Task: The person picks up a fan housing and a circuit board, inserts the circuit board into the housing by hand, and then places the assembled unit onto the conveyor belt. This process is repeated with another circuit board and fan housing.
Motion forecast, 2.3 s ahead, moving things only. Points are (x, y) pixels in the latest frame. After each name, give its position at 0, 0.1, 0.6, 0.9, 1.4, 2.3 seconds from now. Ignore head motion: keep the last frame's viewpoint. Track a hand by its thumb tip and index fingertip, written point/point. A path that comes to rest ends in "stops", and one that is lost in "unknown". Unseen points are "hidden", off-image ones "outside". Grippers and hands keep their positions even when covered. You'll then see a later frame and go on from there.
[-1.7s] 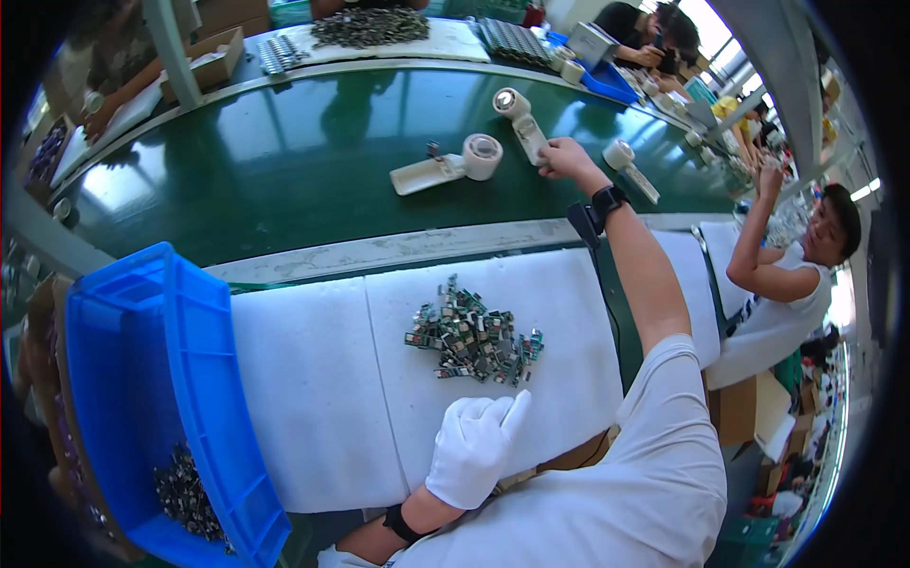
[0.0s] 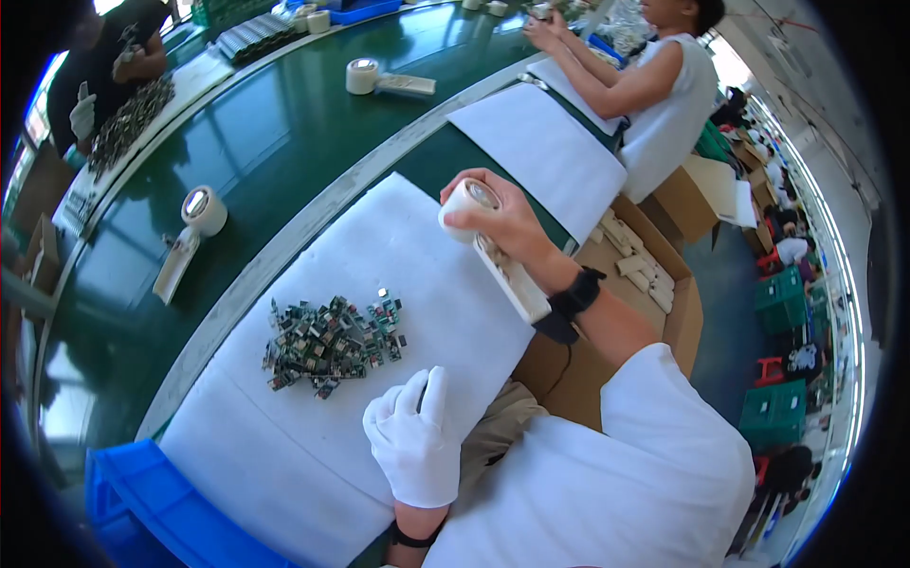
white plastic fan housing: (491, 244) (501, 230) (495, 239) (532, 175) (496, 198) (486, 305)
left hand: (431, 407)/(444, 376) (438, 405)/(452, 375) (450, 408)/(464, 382) (452, 405)/(469, 379) (449, 407)/(462, 376) (439, 407)/(447, 372)
right hand: (449, 232)/(453, 197) (459, 199)/(464, 177) (456, 204)/(462, 189) (501, 144)/(497, 143) (462, 170)/(452, 167) (443, 286)/(452, 245)

